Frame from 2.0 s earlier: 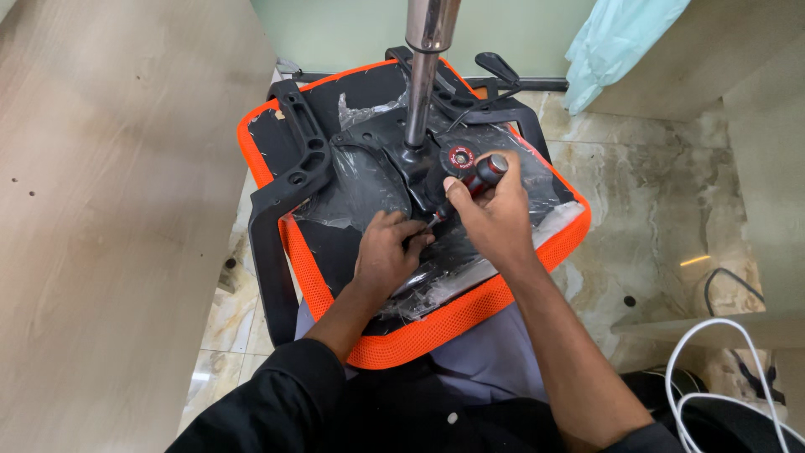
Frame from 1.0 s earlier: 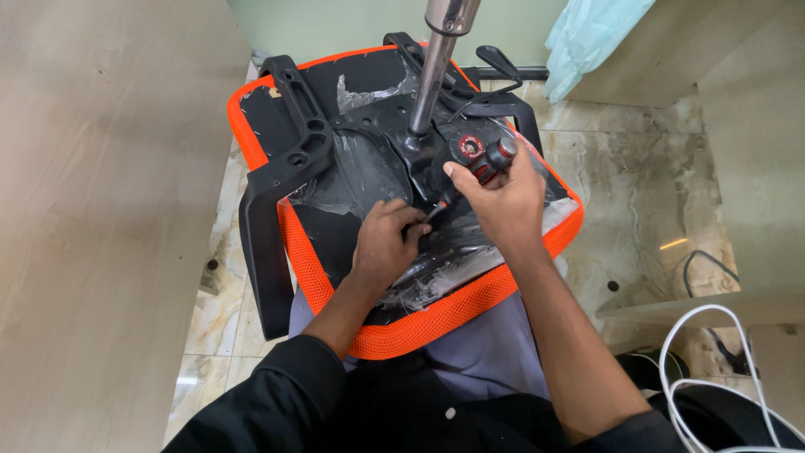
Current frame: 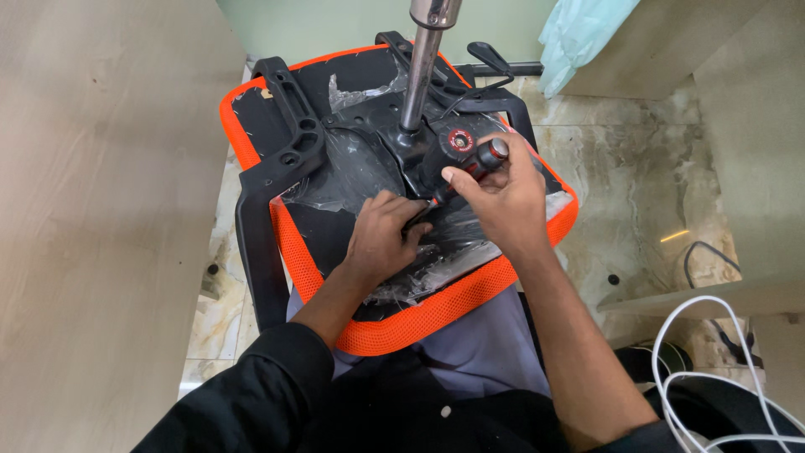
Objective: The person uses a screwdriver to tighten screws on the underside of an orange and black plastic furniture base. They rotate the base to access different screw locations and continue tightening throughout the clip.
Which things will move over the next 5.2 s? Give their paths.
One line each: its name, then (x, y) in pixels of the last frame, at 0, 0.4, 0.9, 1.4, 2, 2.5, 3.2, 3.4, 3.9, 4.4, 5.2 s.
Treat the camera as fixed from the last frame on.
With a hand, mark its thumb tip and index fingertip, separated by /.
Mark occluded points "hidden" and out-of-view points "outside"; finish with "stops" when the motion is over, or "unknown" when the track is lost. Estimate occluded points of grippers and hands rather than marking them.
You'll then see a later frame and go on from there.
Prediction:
left hand: (425, 228)/(426, 209) (428, 218)/(425, 211) (428, 226)/(423, 214) (430, 231)/(419, 222) (424, 229)/(415, 223) (422, 228)/(414, 221) stops
right hand: (449, 174)/(476, 149) (454, 171)/(472, 146) (453, 167)/(471, 139) (447, 171)/(472, 147) (454, 173)/(476, 144) (455, 168)/(485, 151) (463, 185)/(466, 140) (459, 174)/(476, 150) (460, 172)/(483, 151) (460, 173)/(479, 153) (468, 177)/(482, 141)

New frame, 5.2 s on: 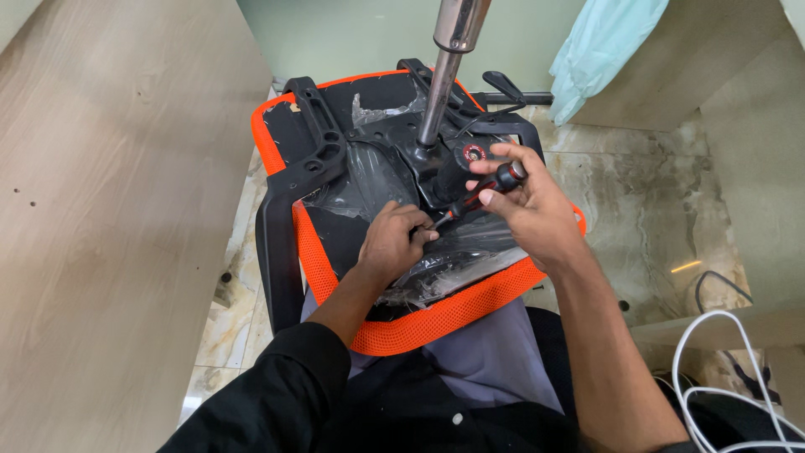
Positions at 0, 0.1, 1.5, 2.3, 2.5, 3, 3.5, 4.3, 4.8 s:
right hand: (480, 191)/(495, 157) (475, 189)/(494, 167) (483, 187)/(501, 168) (478, 179)/(503, 171) (472, 178)/(499, 168) (478, 177)/(504, 169) (476, 175)/(503, 168) (477, 183)/(487, 158) (480, 182)/(490, 154)

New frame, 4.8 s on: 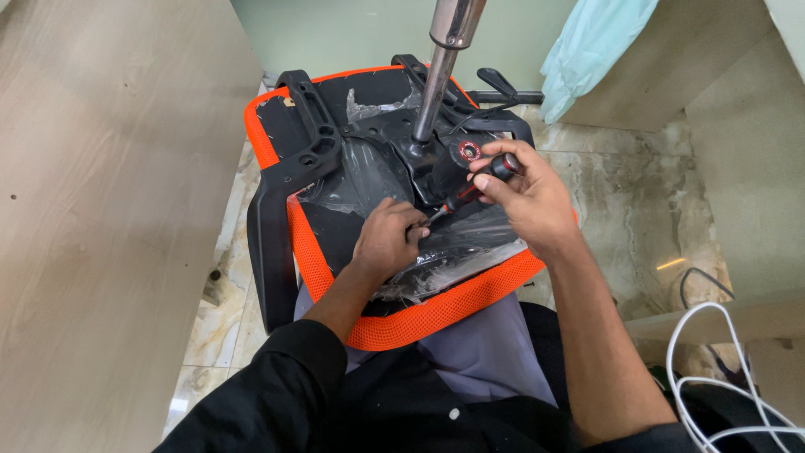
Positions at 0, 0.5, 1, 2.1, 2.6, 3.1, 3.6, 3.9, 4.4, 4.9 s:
right hand: (477, 180)/(487, 152) (471, 193)/(484, 169) (464, 199)/(475, 172) (463, 195)/(487, 160) (460, 202)/(469, 171) (458, 200)/(468, 175) (456, 198)/(468, 174) (451, 187)/(468, 180) stops

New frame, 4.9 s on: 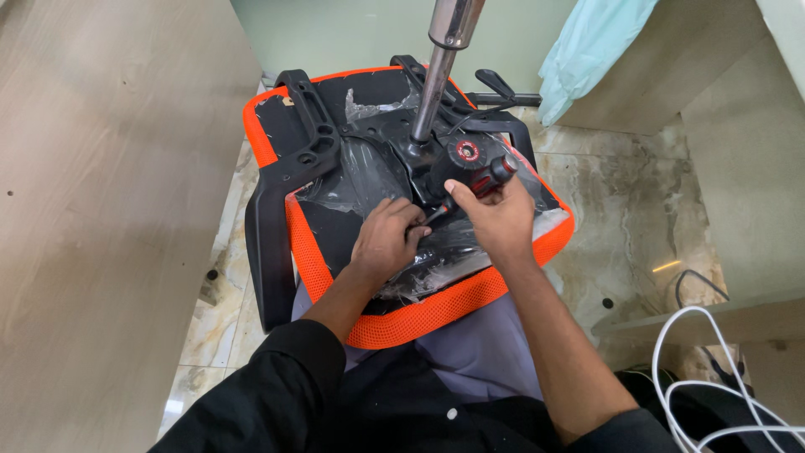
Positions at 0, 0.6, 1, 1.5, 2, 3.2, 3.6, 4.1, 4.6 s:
right hand: (454, 188)/(469, 182) (452, 192)/(467, 181) (447, 189)/(466, 170) (445, 187)/(460, 170) (454, 191)/(468, 174) (459, 187)/(474, 177) (462, 188)/(479, 170) (470, 192)/(483, 162) (473, 195)/(483, 164)

